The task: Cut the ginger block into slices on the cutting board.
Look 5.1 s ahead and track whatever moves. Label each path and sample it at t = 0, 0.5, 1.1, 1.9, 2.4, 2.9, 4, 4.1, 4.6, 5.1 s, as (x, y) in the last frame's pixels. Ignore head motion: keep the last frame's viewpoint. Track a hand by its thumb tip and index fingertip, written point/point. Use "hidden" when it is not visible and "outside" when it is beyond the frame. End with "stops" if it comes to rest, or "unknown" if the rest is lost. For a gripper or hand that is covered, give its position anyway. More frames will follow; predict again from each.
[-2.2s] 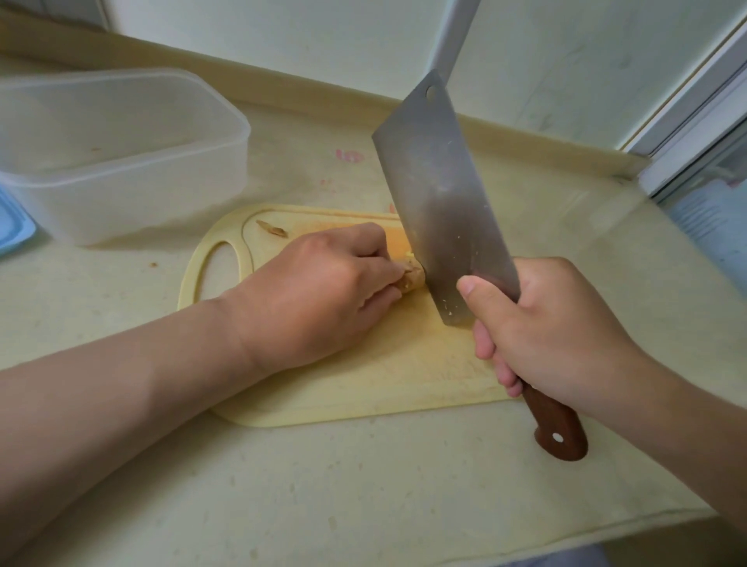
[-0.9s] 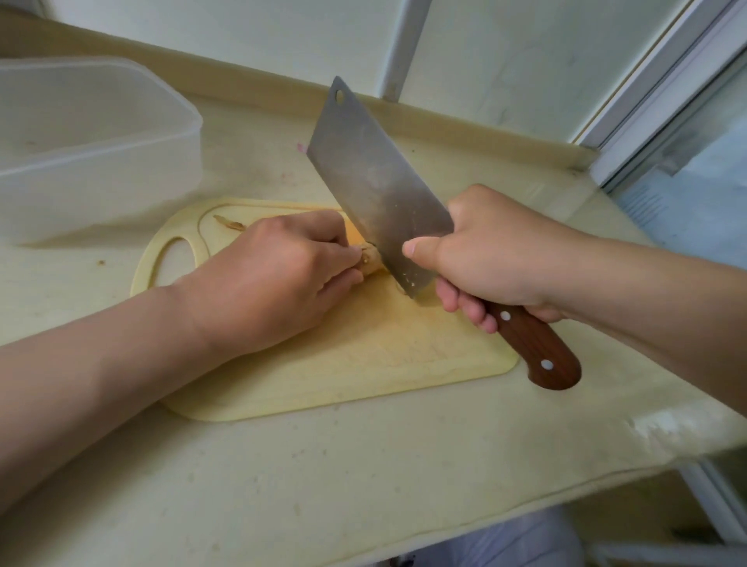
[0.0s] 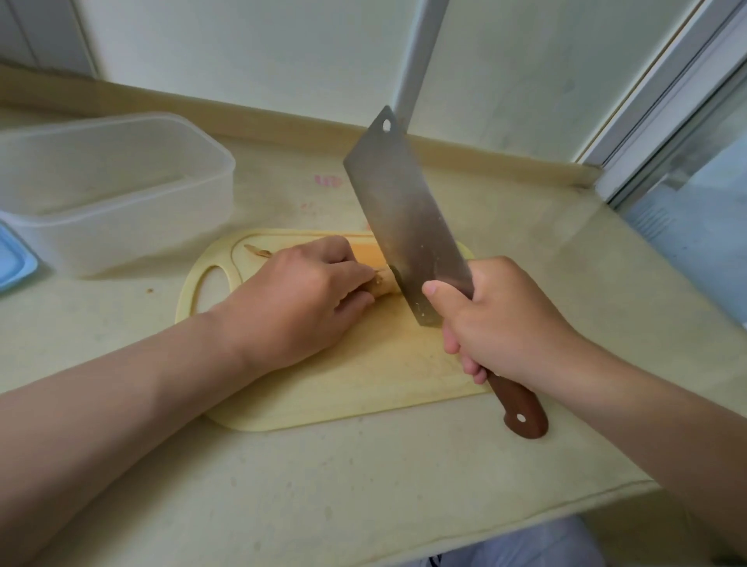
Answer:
cleaver with wooden handle: (419, 240) (422, 236) (417, 241) (374, 230) (398, 253) (419, 248) (377, 232) (386, 229) (419, 238) (417, 242)
left hand: (366, 292)/(363, 285) (366, 290)/(364, 287) (363, 287)/(358, 290) (370, 281)/(363, 284) (368, 283)/(360, 285) (365, 280)/(358, 283) (373, 276)/(362, 284) (370, 278)/(358, 283) stops
right hand: (430, 279)/(446, 316) (435, 281)/(457, 324) (431, 280)/(457, 315) (389, 258)/(411, 283) (410, 279)/(432, 302) (436, 287)/(452, 339) (392, 256)/(414, 281) (400, 258)/(425, 296) (431, 277)/(450, 326) (429, 281)/(447, 329)

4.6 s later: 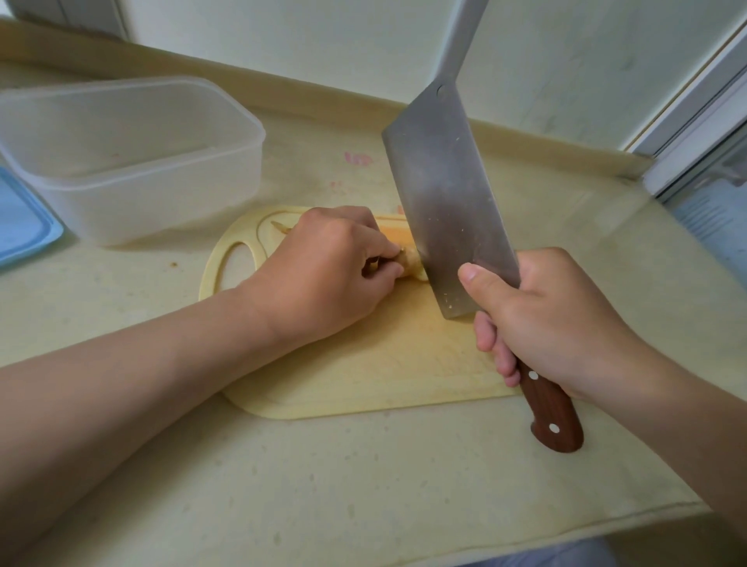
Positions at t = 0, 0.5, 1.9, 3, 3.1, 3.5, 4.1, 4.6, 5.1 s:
cleaver with wooden handle: (459, 224) (457, 228) (465, 253) (457, 231) (459, 234) (457, 237) (436, 243) (434, 212) (459, 238)
right hand: (468, 268)/(487, 322) (467, 272)/(484, 325) (470, 297)/(506, 347) (465, 284)/(484, 331) (468, 288)/(487, 335) (466, 290)/(494, 344) (447, 281)/(480, 313) (441, 261)/(464, 312) (468, 290)/(492, 342)

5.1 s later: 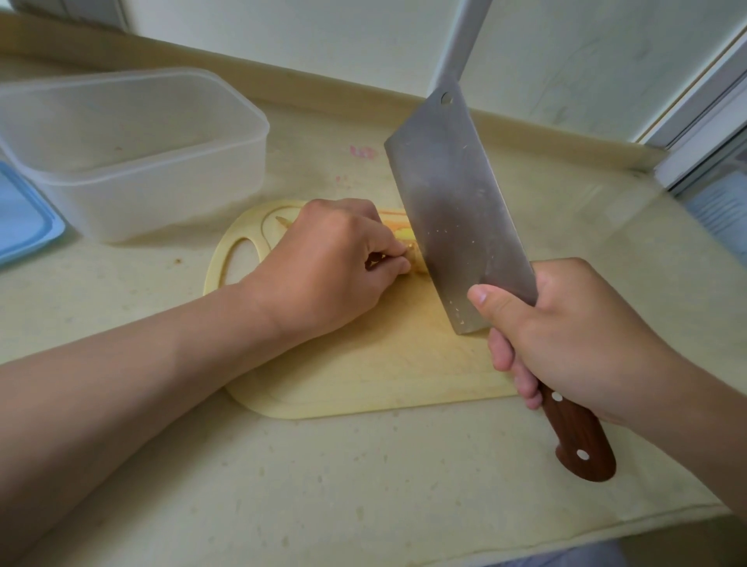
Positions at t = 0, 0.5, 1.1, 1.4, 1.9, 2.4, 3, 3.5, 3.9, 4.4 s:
cleaver with wooden handle: (469, 233) (474, 241) (485, 263) (417, 219) (466, 231) (472, 242) (478, 257) (410, 212) (463, 231) (481, 257)
right hand: (478, 287)/(503, 340) (485, 296)/(512, 350) (490, 312)/(535, 377) (429, 251)/(458, 284) (476, 284)/(500, 338) (484, 294)/(510, 353) (485, 305)/(525, 370) (421, 249)/(449, 284) (468, 286)/(498, 343) (496, 315)/(527, 381)

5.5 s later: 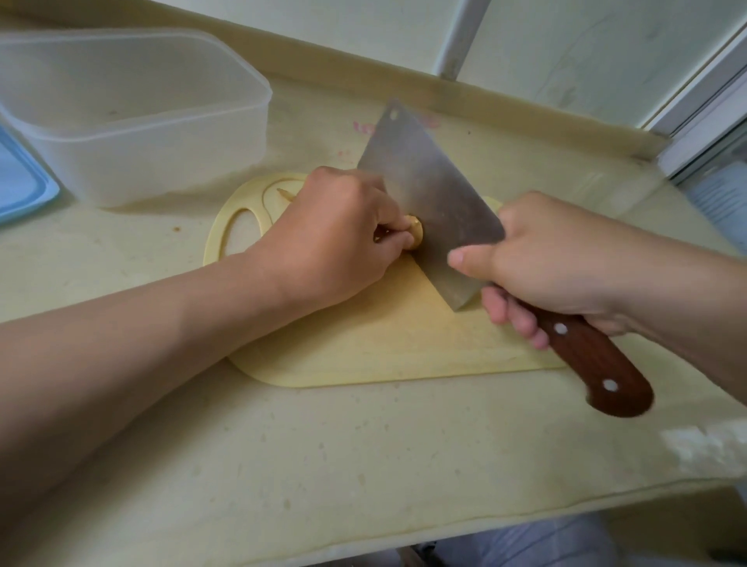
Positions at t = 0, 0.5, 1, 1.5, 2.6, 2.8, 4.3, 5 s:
cleaver with wooden handle: (444, 219) (465, 204) (473, 216) (483, 234) (479, 220) (476, 221) (462, 206) (471, 224)
left hand: (409, 234)/(408, 233) (406, 232)/(408, 227) (407, 230)/(408, 227) (406, 229)/(411, 226) (405, 223)/(408, 217) (405, 221)/(408, 217) (403, 230)/(408, 228) (406, 231)/(413, 227)
right hand: (453, 257)/(492, 300) (475, 263)/(502, 319) (483, 273)/(511, 329) (490, 291)/(529, 359) (489, 282)/(516, 336) (487, 278)/(515, 333) (471, 262)/(499, 318) (480, 280)/(513, 337)

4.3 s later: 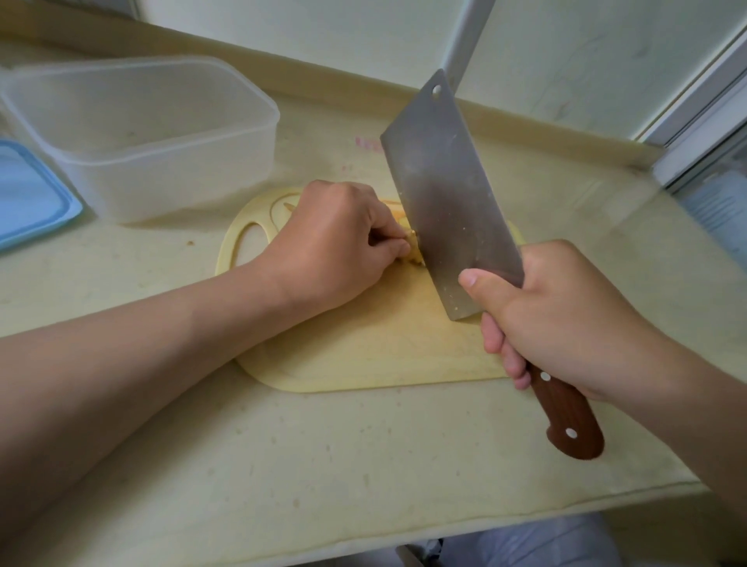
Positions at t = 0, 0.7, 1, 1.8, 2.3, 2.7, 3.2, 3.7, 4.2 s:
cleaver with wooden handle: (460, 219) (469, 236) (479, 252) (425, 217) (448, 216) (456, 218) (451, 218) (455, 230) (446, 215)
ginger block: (412, 243) (413, 245) (412, 245) (401, 235) (399, 232) (398, 232) (397, 232) (394, 230) (393, 223)
left hand: (404, 242)/(408, 239) (407, 242)/(413, 238) (406, 242)/(411, 237) (396, 228)/(400, 225) (392, 222)/(394, 221) (393, 220)/(393, 222) (392, 219)/(393, 224) (387, 216)/(388, 220) (388, 209)/(389, 215)
right hand: (469, 272)/(496, 325) (477, 289)/(510, 343) (484, 307)/(520, 359) (430, 253)/(453, 271) (454, 261)/(482, 318) (462, 270)/(485, 320) (457, 268)/(486, 327) (461, 279)/(494, 331) (451, 255)/(472, 286)

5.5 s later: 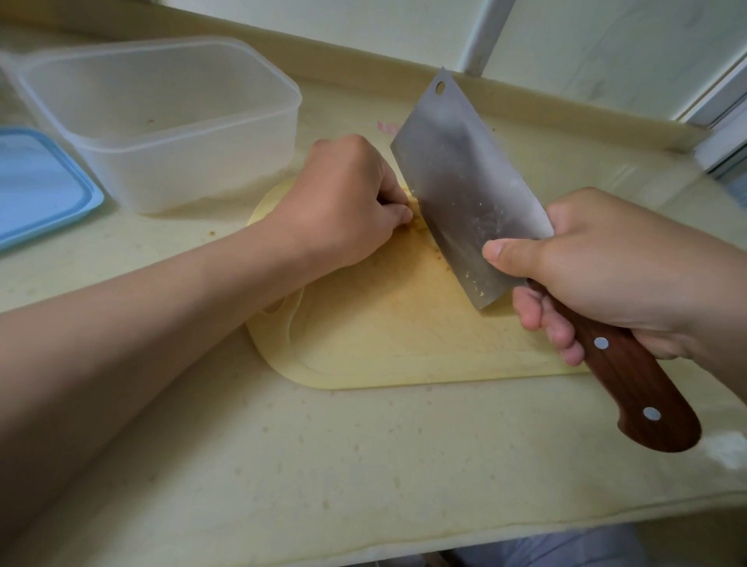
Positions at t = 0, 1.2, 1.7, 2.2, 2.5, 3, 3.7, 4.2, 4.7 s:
cleaver with wooden handle: (481, 207) (445, 186) (469, 192) (480, 208) (480, 214) (480, 218) (476, 226) (467, 220) (478, 189)
left hand: (404, 201)/(408, 199) (404, 205)/(406, 204) (402, 205)/(406, 203) (402, 209)/(409, 208) (398, 211)/(406, 212) (400, 209)/(405, 214) (405, 210)/(409, 211) (407, 207)/(405, 211) (412, 200)/(414, 206)
right hand: (488, 248)/(521, 286) (449, 226)/(472, 267) (473, 239)/(491, 279) (482, 252)/(507, 292) (475, 252)/(489, 272) (476, 254)/(492, 269) (472, 256)/(491, 275) (461, 248)/(467, 264) (483, 228)/(511, 265)

